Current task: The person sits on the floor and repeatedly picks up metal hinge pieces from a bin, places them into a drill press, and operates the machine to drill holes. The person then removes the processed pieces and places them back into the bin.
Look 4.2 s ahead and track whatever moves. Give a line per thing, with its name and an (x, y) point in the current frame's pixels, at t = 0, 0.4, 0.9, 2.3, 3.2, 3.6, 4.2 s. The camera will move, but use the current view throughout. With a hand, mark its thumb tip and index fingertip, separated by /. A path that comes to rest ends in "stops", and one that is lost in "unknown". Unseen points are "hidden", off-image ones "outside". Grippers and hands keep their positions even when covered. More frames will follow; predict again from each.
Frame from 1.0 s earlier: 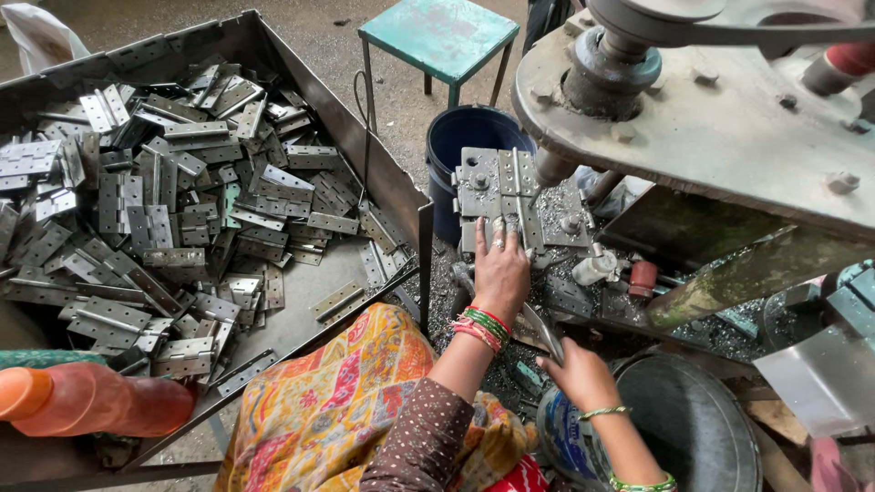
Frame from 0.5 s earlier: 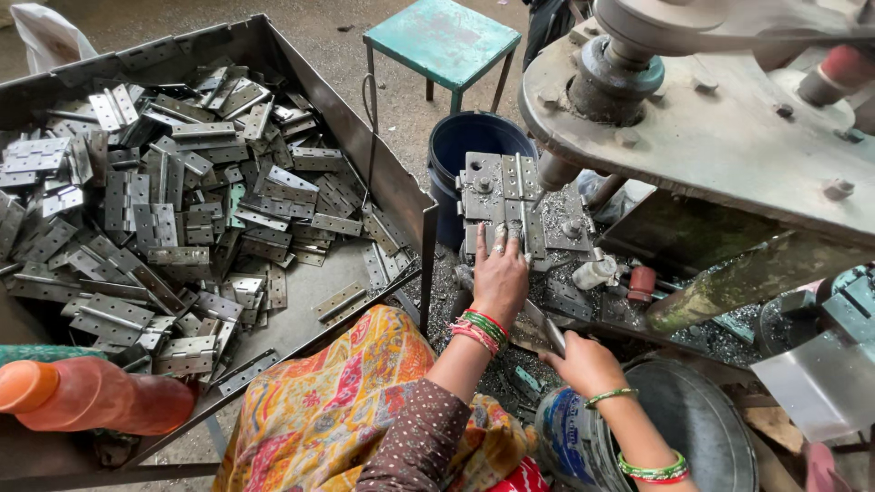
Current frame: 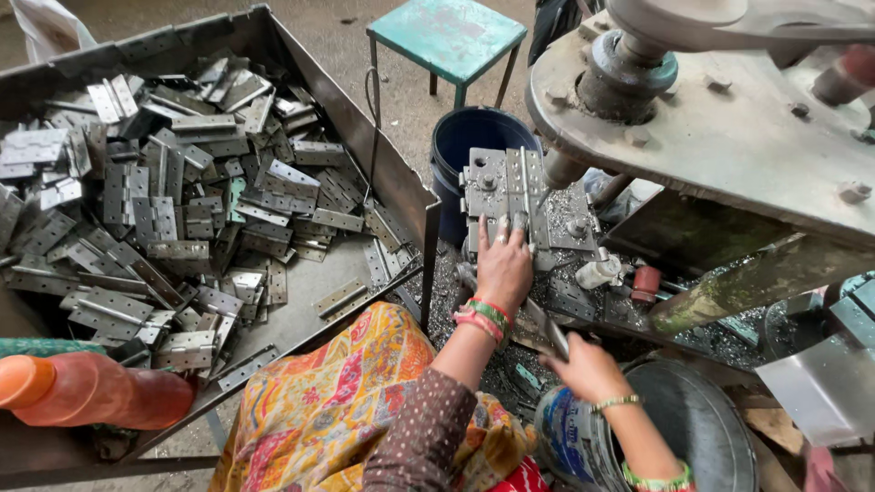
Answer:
steel butt hinge: (528, 223) (529, 215) (527, 215) (525, 187) (513, 235) (526, 243) (527, 230)
metal drill press lever: (550, 329) (545, 345) (543, 348) (545, 335) (555, 337) (556, 337) (539, 347)
left hand: (524, 252)/(520, 248) (526, 247)/(520, 239) (528, 253)/(522, 244) (526, 228)/(522, 232) (534, 253)/(528, 224) (532, 276)/(519, 250) (524, 256)/(518, 240)
right hand: (542, 360)/(569, 361) (539, 370)/(557, 370) (541, 370)/(559, 369) (544, 356)/(563, 357) (569, 329)/(591, 314) (568, 330)/(589, 316) (533, 377)/(557, 363)

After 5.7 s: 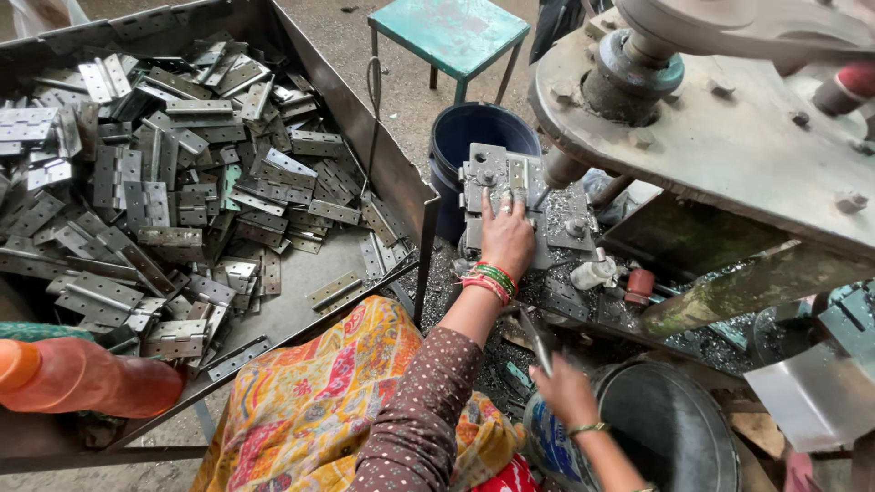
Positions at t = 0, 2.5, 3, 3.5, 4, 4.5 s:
steel butt hinge: hidden (308, 271) (502, 227) (521, 238) (525, 227) (526, 225)
metal drill press lever: (537, 344) (568, 312) (544, 333) (546, 325) (550, 333) (549, 333)
left hand: (529, 224)/(521, 219) (295, 268)/(275, 251) (499, 238)/(475, 218) (512, 266)/(500, 236) (527, 245)/(521, 222) (532, 250)/(524, 233)
right hand: (534, 363)/(553, 369) (549, 322)/(566, 330) (536, 352)/(557, 355) (537, 344)/(565, 346) (543, 353)/(567, 354) (537, 350)/(560, 349)

